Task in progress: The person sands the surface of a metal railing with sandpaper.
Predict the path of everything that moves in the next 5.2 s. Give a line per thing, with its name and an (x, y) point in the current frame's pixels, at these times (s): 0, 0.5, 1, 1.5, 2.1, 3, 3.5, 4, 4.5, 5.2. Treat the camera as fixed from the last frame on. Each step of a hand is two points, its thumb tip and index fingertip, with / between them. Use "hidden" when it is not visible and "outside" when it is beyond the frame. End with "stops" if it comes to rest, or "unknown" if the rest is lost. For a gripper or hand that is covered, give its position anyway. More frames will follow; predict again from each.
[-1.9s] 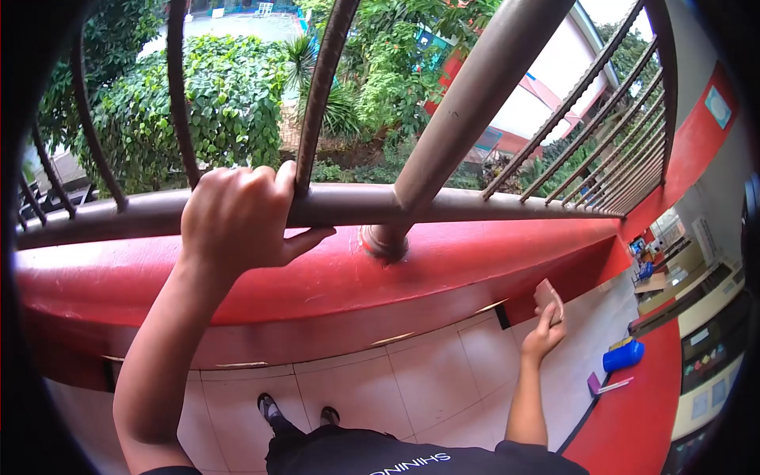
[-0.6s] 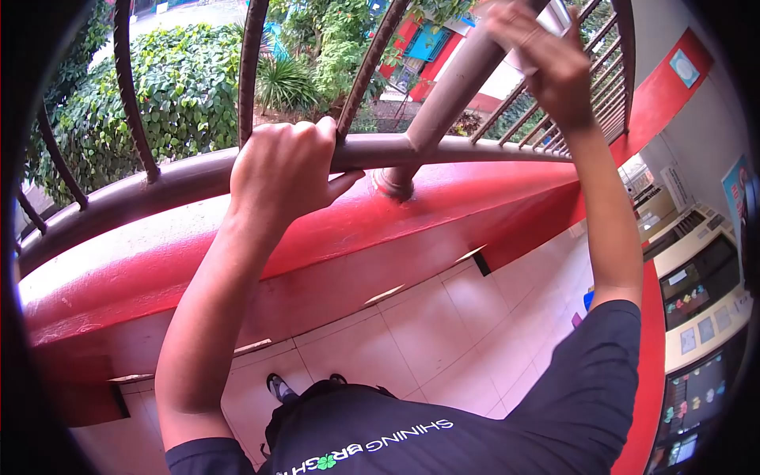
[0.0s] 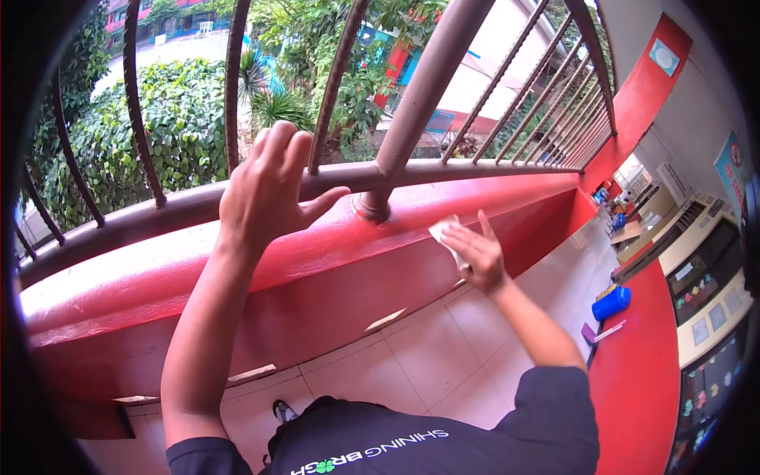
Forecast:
brown piece of sandpaper: (445, 233) (459, 349) (461, 398) (458, 412) (390, 353) (439, 126) (418, 111) (426, 91) (415, 79) (437, 16)
left hand: (334, 187)/(300, 150) (408, 185)/(420, 126) (416, 211)/(418, 156) (415, 230)/(404, 227) (385, 358)/(376, 342) (298, 261)/(284, 253) (282, 238)/(270, 222) (275, 242)/(263, 211) stops
right hand: (457, 254)/(442, 242) (448, 431)/(444, 431) (461, 397)/(459, 396) (459, 406)/(458, 406) (390, 350)/(392, 341) (462, 158)/(444, 133) (439, 132)/(410, 115) (463, 75)/(432, 65) (450, 75)/(422, 64) (471, 24)/(443, 21)

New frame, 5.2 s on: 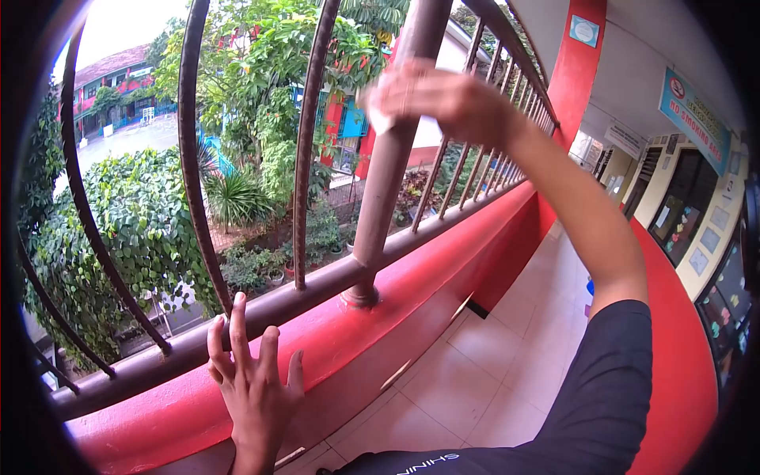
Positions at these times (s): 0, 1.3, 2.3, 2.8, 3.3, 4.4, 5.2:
brown piece of sandpaper: (382, 104) (397, 253) (394, 245) (433, 311) (442, 337) (446, 328) (398, 231)
left hand: (287, 361)/(268, 341) (287, 357)/(271, 338) (289, 350)/(275, 332) (386, 362)/(375, 361) (442, 340)/(434, 341) (260, 422)/(247, 418) (128, 382)/(90, 328)
right hand: (416, 105)/(390, 111) (427, 268)/(401, 248) (398, 258)/(391, 240) (443, 310)/(431, 295) (464, 328)/(462, 318) (449, 330)/(442, 323) (400, 248)/(392, 231)

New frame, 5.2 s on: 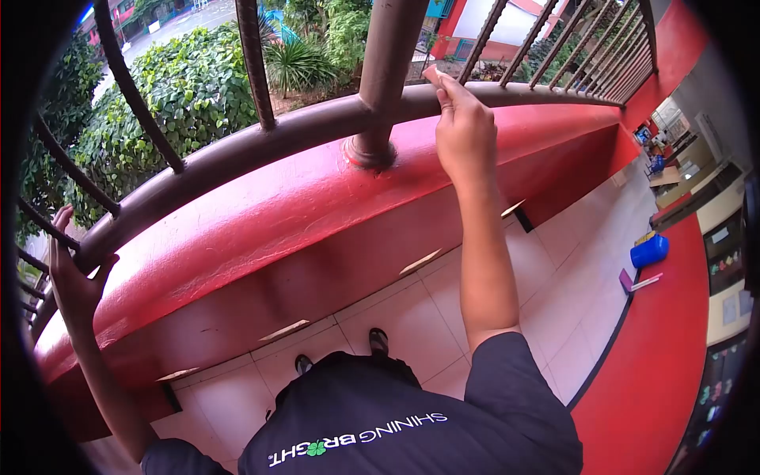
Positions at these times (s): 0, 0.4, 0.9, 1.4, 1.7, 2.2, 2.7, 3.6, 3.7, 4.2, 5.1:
brown piece of sandpaper: (433, 77) (409, 82) (407, 85) (433, 88) (433, 88) (519, 105) (404, 79) (413, 85) (424, 82) (423, 80) (515, 134)
left hand: (102, 255)/(67, 209) (98, 254)/(71, 227) (209, 188)/(158, 126) (216, 202)/(173, 175) (223, 200)/(176, 174) (252, 167)/(198, 119) (306, 154)/(254, 124) (292, 149)/(246, 123) (295, 148)/(245, 118) (298, 144)/(251, 113) (298, 138)/(253, 119)
right hand: (434, 99)/(426, 76) (418, 98)/(406, 88) (425, 114)/(408, 87) (425, 118)/(403, 82) (428, 125)/(407, 90) (544, 108)/(520, 105) (420, 67)/(411, 72) (436, 94)/(415, 84) (437, 94)/(418, 88) (437, 88)/(423, 84) (520, 134)/(513, 113)

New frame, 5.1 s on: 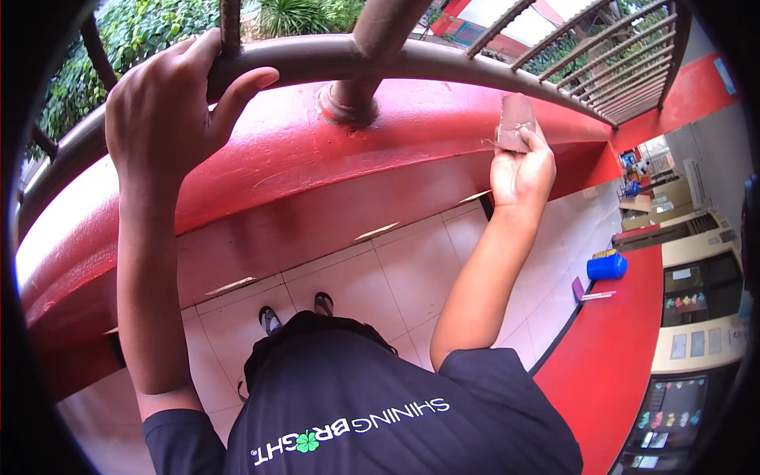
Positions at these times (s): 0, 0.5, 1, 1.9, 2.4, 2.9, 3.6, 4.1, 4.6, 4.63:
brown piece of sandpaper: (515, 122) (433, 93) (449, 96) (466, 95) (497, 122) (410, 48) (453, 81) (487, 112) (394, 62) (399, 62)
left hand: (264, 71)/(217, 45) (259, 71)/(215, 47) (266, 70)/(219, 43) (268, 71)/(210, 51) (274, 69)/(209, 59) (273, 74)/(211, 61) (272, 72)/(212, 56) (270, 75)/(208, 63) (272, 75)/(206, 68) (272, 76)/(205, 69)
right hand: (522, 124)/(519, 100) (464, 78)/(459, 58) (482, 92)/(467, 74) (452, 89)/(448, 72) (500, 131)/(520, 103) (407, 105)/(420, 42) (413, 134)/(420, 76) (463, 119)/(503, 71) (386, 68)/(398, 57) (391, 65)/(402, 58)

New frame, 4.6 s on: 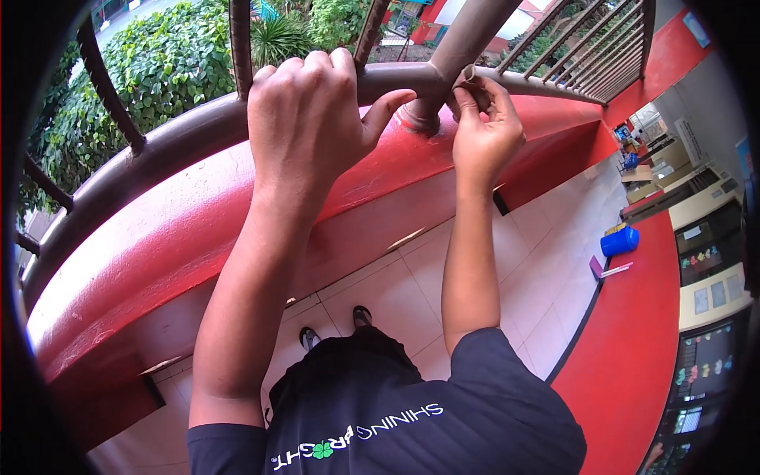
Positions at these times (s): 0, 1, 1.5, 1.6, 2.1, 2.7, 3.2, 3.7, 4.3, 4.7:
brown piece of sandpaper: (469, 85) (441, 94) (466, 71) (437, 109) (452, 86) (423, 121) (410, 121) (416, 125) (416, 124) (503, 176)
left hand: (404, 93)/(333, 82) (400, 94)/(334, 76) (400, 94)/(332, 77) (401, 94)/(333, 79) (402, 94)/(333, 82) (403, 93)/(331, 85) (406, 96)/(332, 84) (397, 94)/(328, 88) (389, 95)/(324, 93) (405, 92)/(340, 67)
right hand: (462, 87)/(471, 82) (466, 95)/(458, 85) (475, 85)/(469, 73) (461, 99)/(454, 90) (470, 97)/(459, 87) (442, 122)/(431, 115) (426, 115)/(419, 113) (435, 122)/(426, 115) (442, 116)/(432, 107) (501, 178)/(506, 167)

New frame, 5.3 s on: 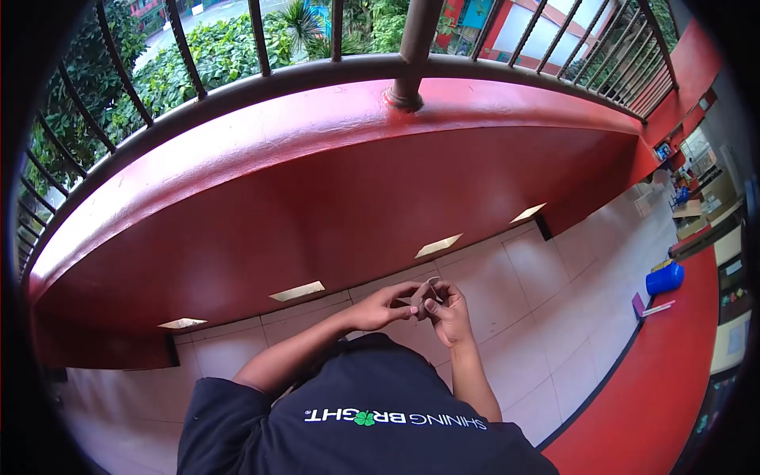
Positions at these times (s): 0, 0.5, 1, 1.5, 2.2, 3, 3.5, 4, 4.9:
brown piece of sandpaper: (424, 298) (451, 322) (459, 358) (459, 361) (451, 238) (415, 22) (419, 20) outside (410, 20)
left hand: (420, 311)/(428, 292) (440, 322)/(426, 309) (455, 348)/(454, 330) (459, 344)/(462, 336) (344, 233)/(346, 225) (262, 105)/(215, 76) unknown
right hand: (426, 300)/(431, 288) (452, 329)/(452, 317) (458, 341)/(457, 323) (458, 343)/(452, 339) (459, 232)/(453, 219) (431, 29)/(409, 22) (432, 33)/(412, 30) (416, 16)/(400, 7) (425, 24)/(402, 21)

